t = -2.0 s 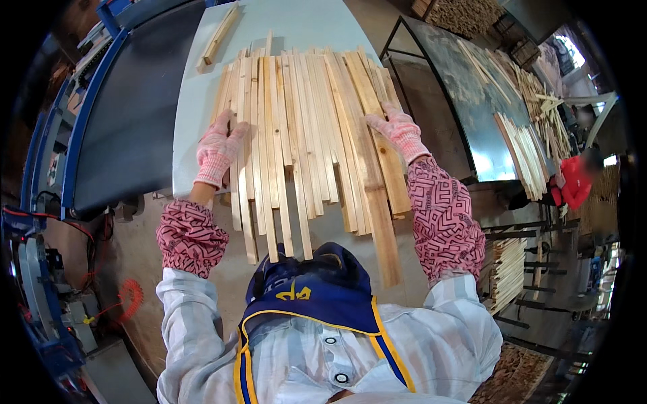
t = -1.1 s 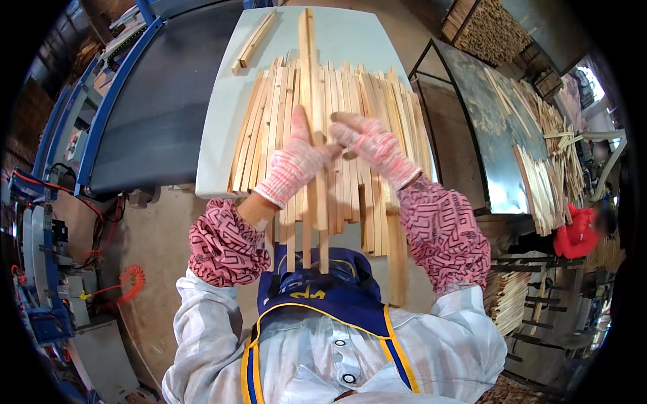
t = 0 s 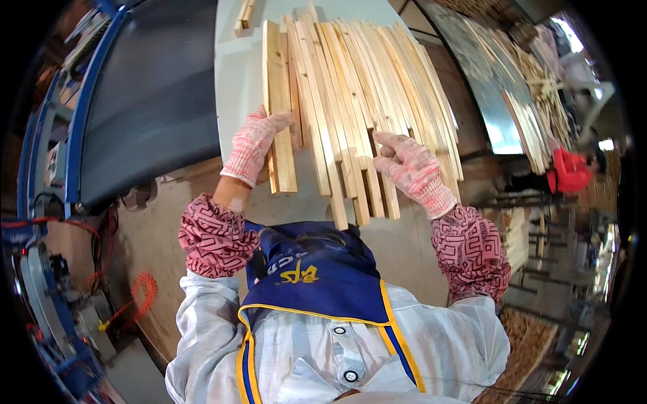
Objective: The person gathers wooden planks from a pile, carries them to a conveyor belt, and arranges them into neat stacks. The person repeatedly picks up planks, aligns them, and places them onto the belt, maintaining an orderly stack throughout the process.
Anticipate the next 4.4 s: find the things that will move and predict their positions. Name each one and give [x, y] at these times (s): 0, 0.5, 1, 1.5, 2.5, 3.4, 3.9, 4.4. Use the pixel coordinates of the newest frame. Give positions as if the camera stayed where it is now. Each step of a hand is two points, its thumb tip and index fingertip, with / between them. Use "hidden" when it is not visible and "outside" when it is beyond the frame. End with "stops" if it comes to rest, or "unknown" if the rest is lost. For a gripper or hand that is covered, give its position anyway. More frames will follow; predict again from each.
small bunch of wooden strips: [277, 106] [307, 94] [280, 131] [285, 140] [300, 110] [260, 97] [277, 101] [273, 106]
long wide wooden plank: [438, 132] [438, 132] [438, 132] [438, 132] hidden [459, 115] [439, 133] [450, 145]
left hand: [289, 117]/[285, 112] [277, 98]/[289, 60] [300, 128]/[296, 122] [302, 131]/[297, 128] [314, 82]/[315, 87] [271, 87]/[275, 87] [293, 90]/[276, 82] [285, 92]/[267, 88]
right hand: [380, 163]/[381, 136] [388, 158]/[386, 114] [396, 183]/[405, 144] [370, 224]/[365, 177] [378, 182]/[367, 165] [456, 122]/[457, 114] [435, 126]/[437, 118] [430, 201]/[423, 216]

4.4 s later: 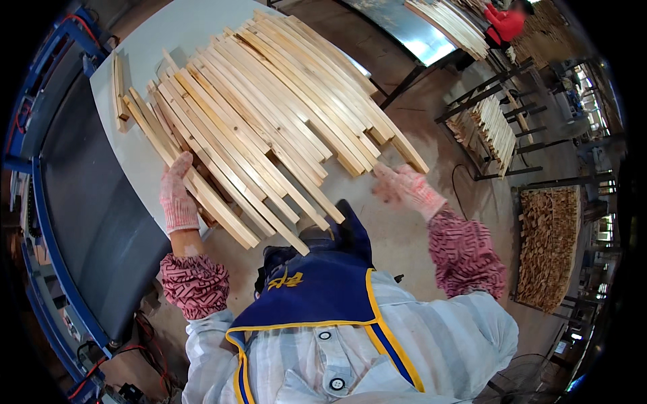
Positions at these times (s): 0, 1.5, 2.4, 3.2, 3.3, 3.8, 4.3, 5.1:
small bunch of wooden strips: [188, 174] [136, 169] [232, 137] [248, 119] [245, 105] [127, 77] [127, 84] [119, 97]
wide wooden plank: hidden [316, 16] [309, 105] [245, 118] [248, 102] [135, 75] [133, 84] [125, 91]
left hand: [186, 158]/[175, 159] [149, 173]/[137, 153] [237, 131]/[237, 114] [136, 116]/[124, 121] [129, 115]/[110, 123] [128, 104]/[125, 107] [129, 100]/[123, 101] [202, 158]/[176, 148]
right hand: [375, 168]/[377, 184] [340, 61]/[340, 56] [316, 121]/[303, 126] [255, 145]/[262, 94] [249, 123]/[261, 81] [125, 87]/[136, 71] [124, 111]/[130, 98] [298, 92]/[313, 55]

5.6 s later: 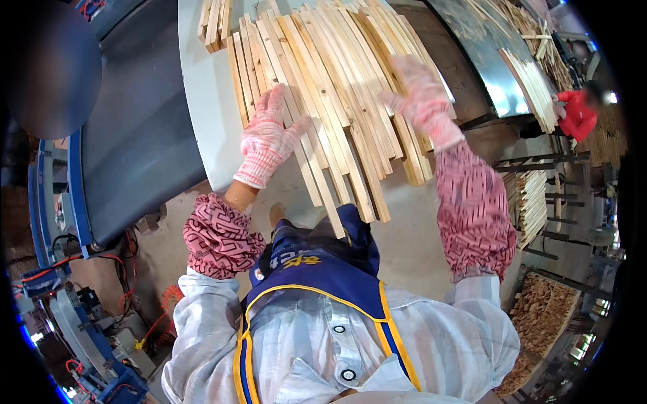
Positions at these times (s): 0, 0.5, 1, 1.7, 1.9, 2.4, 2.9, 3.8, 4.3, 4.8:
large bundle of wooden planks: [339, 96] [339, 96] [339, 96] [339, 96] [339, 96] [339, 96] [339, 96] [273, 89] [265, 93] [203, 95]
yellowish wooden plank: [308, 76] [290, 71] [259, 24] [160, 20] [160, 20] [160, 20] [160, 20] [160, 20] hidden hidden
left hand: [306, 120]/[276, 87] [305, 117]/[281, 86] [291, 112]/[274, 89] [280, 122]/[284, 103] [271, 119]/[263, 91] [320, 147]/[328, 122] [353, 173]/[352, 167] [221, 98]/[192, 92] [222, 97]/[208, 87] [166, 117]/[158, 104]
right hand: [384, 100]/[397, 63] [340, 152]/[332, 109] [306, 58]/[323, 47] [254, 8]/outside [362, 49]/[386, 30] [328, 74]/[356, 48] [321, 71]/[347, 44] [329, 70]/[349, 47] [344, 65]/[331, 71] [288, 53]/[274, 44]

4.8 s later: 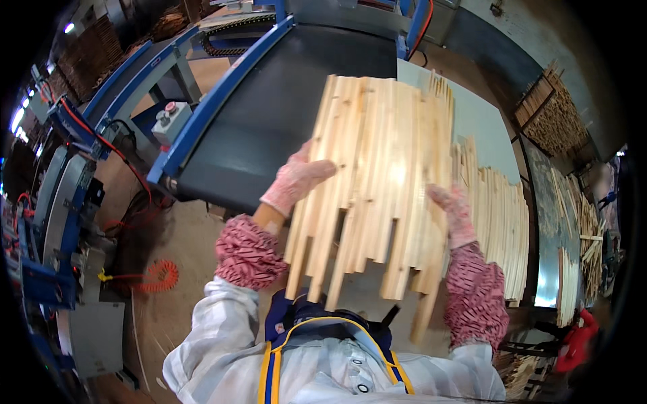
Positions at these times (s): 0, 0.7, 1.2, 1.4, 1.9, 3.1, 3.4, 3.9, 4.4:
large bundle of wooden planks: [374, 177] [297, 141] [295, 142] [305, 142] [305, 157] stops
left hand: [331, 164]/[324, 141] [288, 161]/[287, 133] [298, 241]/[305, 193] [289, 253]/[296, 206] [277, 233]/[279, 203] [288, 209]/[295, 174] [304, 200]/[302, 169] [410, 205]/[393, 198] [426, 246]/[407, 219]
right hand: [449, 195]/[439, 176] [337, 155]/[363, 137] [341, 149]/[359, 143] [341, 154]/[361, 147] [336, 157]/[353, 153] [414, 279]/[411, 265] [416, 330]/[411, 318] [522, 260]/[528, 265] [515, 258]/[523, 257]

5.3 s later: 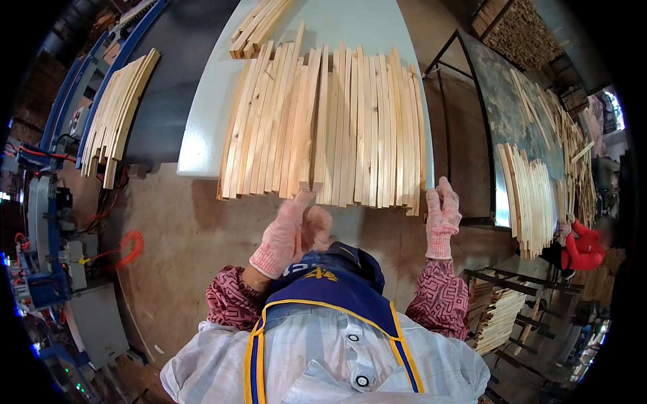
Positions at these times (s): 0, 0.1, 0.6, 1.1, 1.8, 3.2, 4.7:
handful of wooden strips: [311, 121] [314, 116] [298, 96] [324, 112] [331, 113] [320, 115] [275, 114]
pale wooden plank: hidden hidden hidden hidden hidden [361, 129] [366, 110]
left hand: [297, 194]/[324, 211] [274, 179]/[327, 187] [301, 158]/[303, 149] [322, 161]/[325, 156] [321, 163]/[325, 158] [295, 166]/[293, 158] [262, 193]/[259, 175]
right hand: [431, 192]/[441, 179] [435, 186]/[445, 174] [327, 234]/[331, 223] [318, 235]/[339, 204] [326, 228]/[336, 206] [335, 222]/[336, 220] [350, 133]/[347, 130]

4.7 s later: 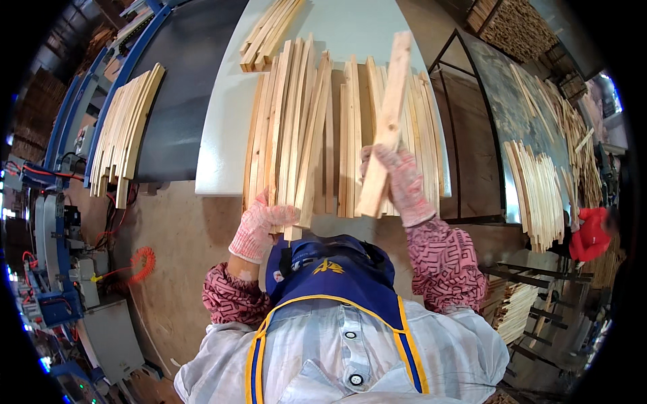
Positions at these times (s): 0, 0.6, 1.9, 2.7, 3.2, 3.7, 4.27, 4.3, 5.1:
handful of wooden strips: [296, 131] [278, 142] [267, 150] [290, 147] [298, 138] stops
pale wooden plank: [387, 123] [384, 155] hidden hidden hidden hidden hidden hidden hidden
narrow wooden plank: hidden hidden hidden hidden [407, 145] [407, 145] [409, 140] [410, 140] [241, 145]
narrow wooden plank: hidden hidden hidden hidden [419, 148] [419, 148] [424, 140] [422, 140] [384, 167]
left hand: [289, 212]/[283, 193] [274, 211]/[270, 193] [261, 199]/[264, 192] [300, 189]/[269, 147] [302, 189]/[283, 141] [298, 173]/[280, 128] [434, 152]/[404, 130] [435, 159]/[403, 130] [251, 166]/[242, 141]
right hand: [376, 150]/[371, 145] [416, 86]/[408, 79] [269, 142]/[279, 121] [309, 106]/[297, 97] [382, 244]/[380, 233] [399, 237]/[396, 225] [427, 210]/[425, 193] [432, 205]/[430, 187] [401, 127]/[390, 116]

